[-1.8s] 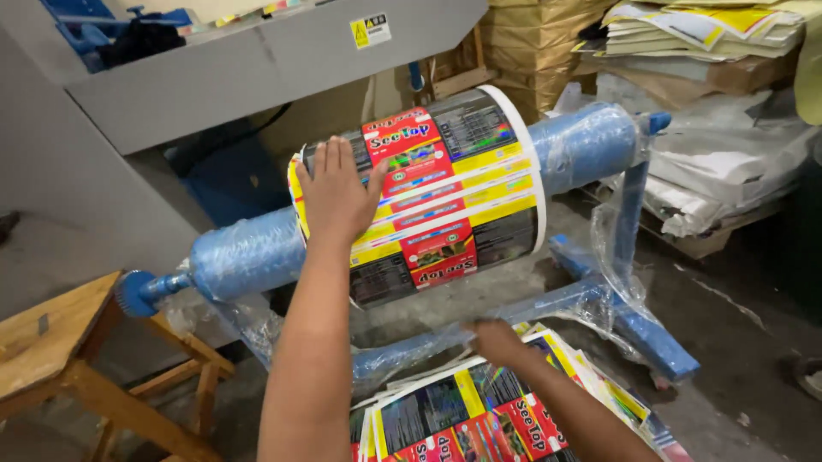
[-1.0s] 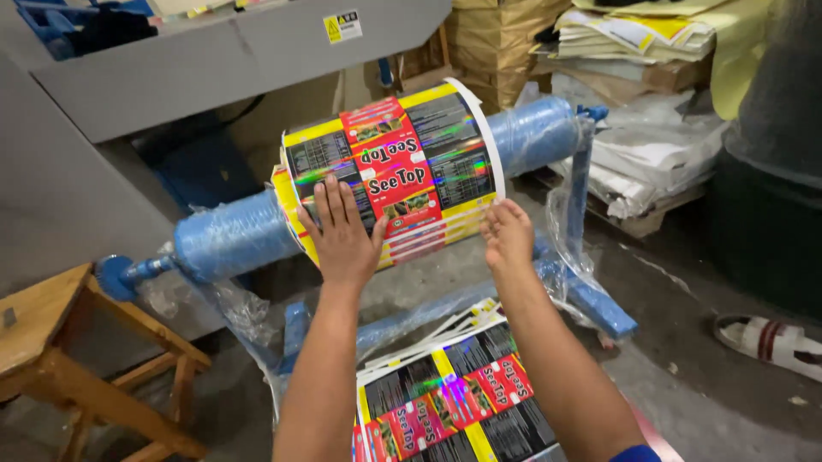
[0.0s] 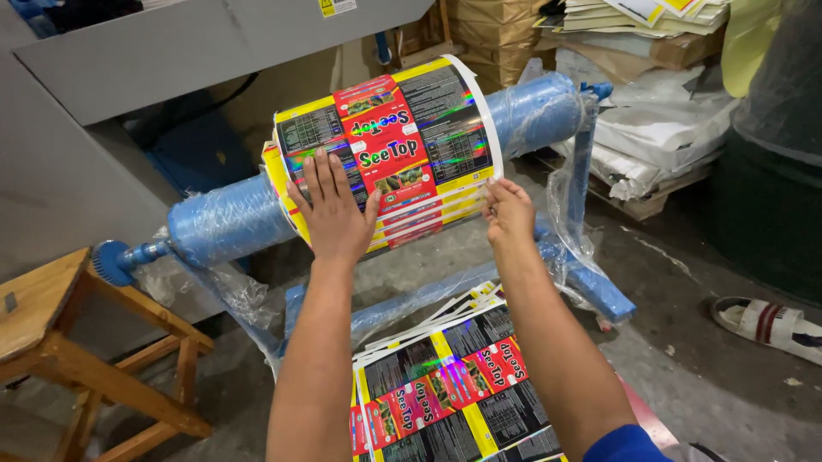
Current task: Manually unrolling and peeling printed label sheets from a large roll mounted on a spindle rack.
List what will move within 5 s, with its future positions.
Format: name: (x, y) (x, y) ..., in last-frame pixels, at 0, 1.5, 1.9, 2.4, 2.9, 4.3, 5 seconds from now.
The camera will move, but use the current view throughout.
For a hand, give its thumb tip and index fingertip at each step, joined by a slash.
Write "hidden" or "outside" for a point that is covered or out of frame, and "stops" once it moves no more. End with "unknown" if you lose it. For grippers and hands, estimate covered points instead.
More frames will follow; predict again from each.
large roll of printed labels: (385, 160) (380, 146) (381, 130) (377, 139) (379, 122) (382, 157) (392, 179)
printed SeeTop label sheet: (383, 137) (391, 143) (401, 198) (432, 295) (488, 341) (444, 312) (464, 408)
left hand: (378, 192)/(329, 157) (345, 153)/(327, 146) (341, 136)/(310, 112) (351, 137)/(309, 113) (350, 130)/(310, 114) (491, 143)/(434, 87) (378, 148)/(329, 116)
right hand: (491, 179)/(501, 178) (458, 180)/(462, 168) (490, 306)/(487, 305) (492, 285)/(484, 277) (589, 270)/(566, 254) (510, 344)/(505, 346) (483, 357)/(487, 347)

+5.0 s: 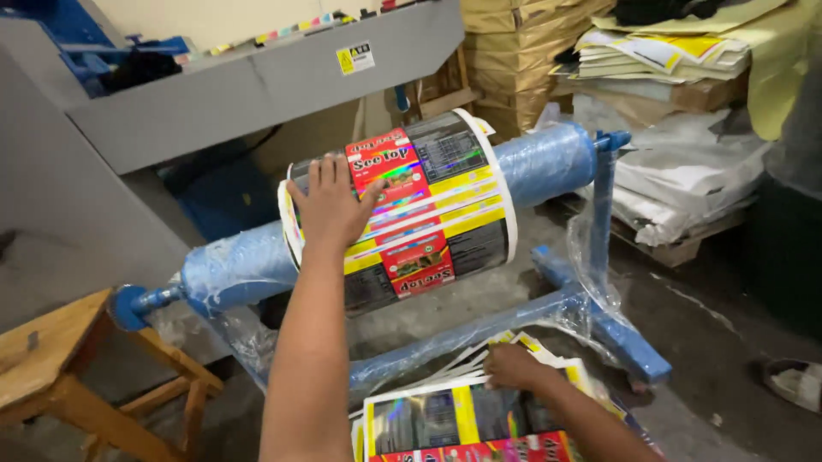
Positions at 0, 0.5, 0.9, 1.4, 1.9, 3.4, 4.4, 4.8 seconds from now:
large roll of printed labels: (398, 212) (394, 207) (386, 198) (389, 202) (390, 202) (388, 201) (397, 203) (399, 206)
printed SeeTop label sheet: (471, 443) (455, 450) stops
printed SeeTop label sheet: hidden (386, 159) (385, 175) (389, 182) (389, 183) (389, 185) (395, 188) (401, 190)
left hand: (385, 183)/(339, 154) (386, 188)/(339, 162) (388, 224)/(339, 188) (394, 231)/(345, 194) (395, 233)/(345, 196) (397, 235)/(347, 198) (412, 279)/(361, 207) (382, 271)/(377, 223)
right hand: (495, 390)/(499, 379) (629, 314)/(636, 278) (519, 227)/(514, 212) (515, 238)/(511, 224) (534, 228)/(536, 223) (504, 232)/(503, 221) (517, 193)/(507, 181) (637, 298)/(632, 284)

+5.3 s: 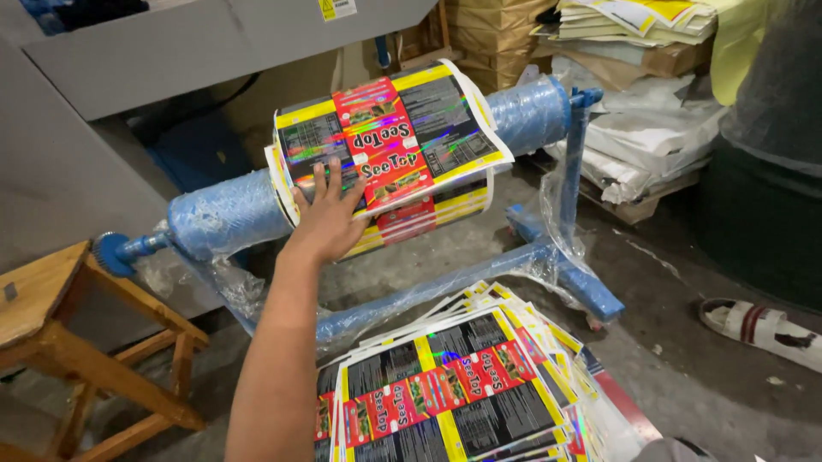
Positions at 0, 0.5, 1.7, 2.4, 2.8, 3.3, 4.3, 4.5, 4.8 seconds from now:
large roll of printed labels: (383, 164) (377, 163) (371, 138) (366, 136) (374, 140) (370, 127) (379, 147) (378, 142) (376, 138)
printed SeeTop label sheet: (388, 148) (367, 150) (383, 179) (405, 230) (424, 277) (432, 299) (444, 304) (444, 299) (426, 295)
left hand: (367, 223)/(362, 178) (374, 219)/(366, 178) (331, 275)/(333, 273) (363, 371)/(367, 361) (311, 342)/(274, 319) (332, 114)/(320, 110) (478, 120)/(435, 67) (479, 128)/(433, 74) (478, 125)/(432, 74)

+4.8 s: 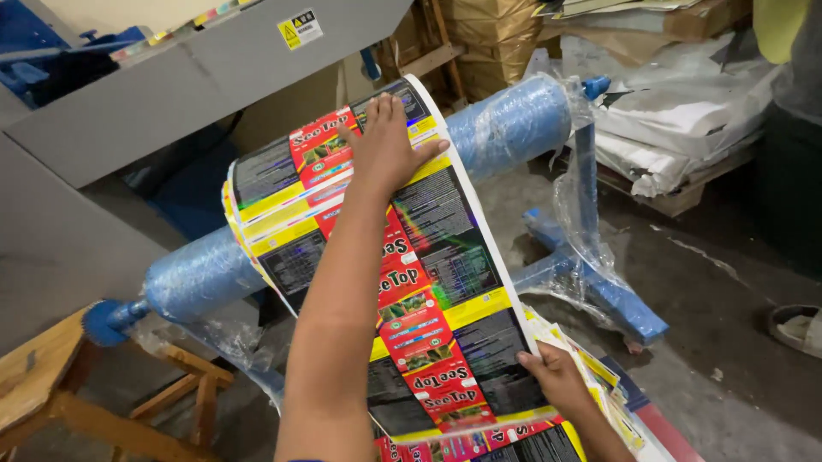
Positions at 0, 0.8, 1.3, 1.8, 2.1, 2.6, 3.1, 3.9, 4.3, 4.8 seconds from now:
large roll of printed labels: (340, 173) (353, 193) (349, 196) (347, 196) (348, 199) (350, 200) (347, 182) (343, 169) (346, 160) (346, 182)
printed SeeTop label sheet: (415, 334) (453, 441) (465, 452) (465, 452) (465, 452) (465, 452) (465, 452) (465, 452) hidden hidden
printed SeeTop label sheet: hidden hidden (314, 152) (314, 167) (316, 170) (327, 183) (353, 233) (413, 335) (400, 363) (427, 355)
left hand: (448, 145)/(395, 96) (325, 158)/(283, 139) (335, 183)/(288, 158) (351, 206)/(296, 175) (353, 208)/(298, 178) (362, 229)/(308, 199) (320, 201)/(286, 169) (324, 169)/(293, 141) (329, 166)/(302, 146) (440, 140)/(386, 95)
right hand: (521, 356)/(513, 358) (481, 362)/(471, 349) (477, 171)/(482, 154) (472, 170)/(476, 163) (473, 166)/(476, 168) (463, 176)/(461, 177) (508, 288)/(501, 287) (506, 326)/(496, 315) (575, 304)/(549, 290) (541, 352)/(528, 348)

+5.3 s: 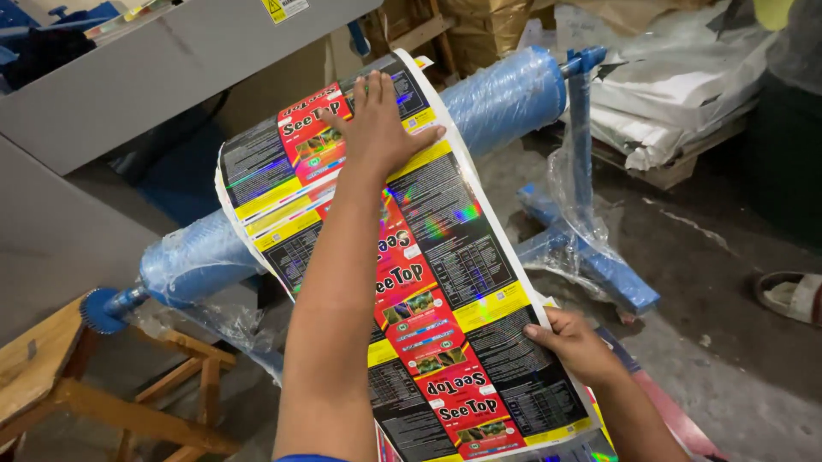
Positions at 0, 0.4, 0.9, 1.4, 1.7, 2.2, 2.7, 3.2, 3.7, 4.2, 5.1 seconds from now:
large roll of printed labels: (334, 160) (337, 171) (339, 183) (339, 177) (334, 177) (332, 178) (322, 131) (325, 144) (334, 125) (332, 160) (335, 166)
printed SeeTop label sheet: (426, 336) (421, 379) (455, 409) (444, 415) (444, 415) (444, 415) (444, 415) hidden hidden hidden hidden
printed SeeTop label sheet: hidden hidden hidden (317, 134) (320, 148) (345, 184) (380, 248) (409, 290) (426, 331) (425, 327) (471, 390)
left hand: (443, 136)/(381, 76) (432, 136)/(374, 76) (311, 154)/(259, 129) (325, 161)/(270, 136) (339, 190)/(277, 161) (332, 212)/(298, 195) (292, 138)/(253, 113) (310, 142)/(260, 116) (293, 144)/(279, 124) (436, 130)/(371, 79) (406, 116)/(354, 79)
right hand: (527, 331)/(514, 327) (523, 395)/(524, 393) (462, 338)/(455, 327) (477, 181)/(463, 162) (470, 178)/(454, 168) (456, 211)/(462, 224) (524, 361)/(517, 352) (478, 273)/(474, 273) (541, 268)/(523, 260) (512, 314)/(499, 309) (538, 348)/(537, 338)

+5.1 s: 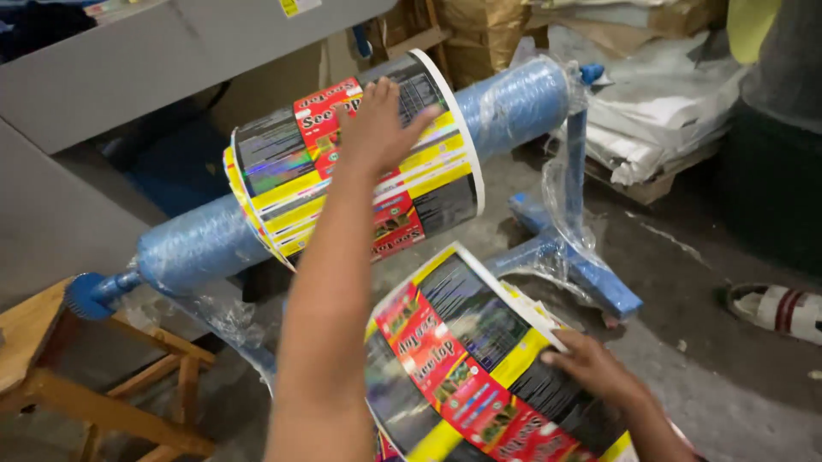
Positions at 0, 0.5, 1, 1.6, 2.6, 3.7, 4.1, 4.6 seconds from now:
large roll of printed labels: (356, 167) (364, 175) (357, 166) (355, 184) (367, 127) (353, 142) (359, 149) (367, 149)
printed SeeTop label sheet: (473, 398) (436, 405) (439, 431) (439, 431) hidden hidden hidden hidden
printed SeeTop label sheet: hidden hidden (342, 121) (363, 153) (414, 275) (431, 328) (428, 307) (410, 339)
left hand: (432, 122)/(380, 83) (337, 150)/(283, 125) (338, 155)/(280, 130) (354, 199)/(293, 167) (335, 121)/(292, 104) (372, 127)/(330, 110) (461, 133)/(416, 77) (468, 136)/(423, 74)
right hand: (542, 358)/(540, 347) (441, 354)/(440, 344) (431, 310)/(428, 293) (469, 192)/(461, 194) unknown

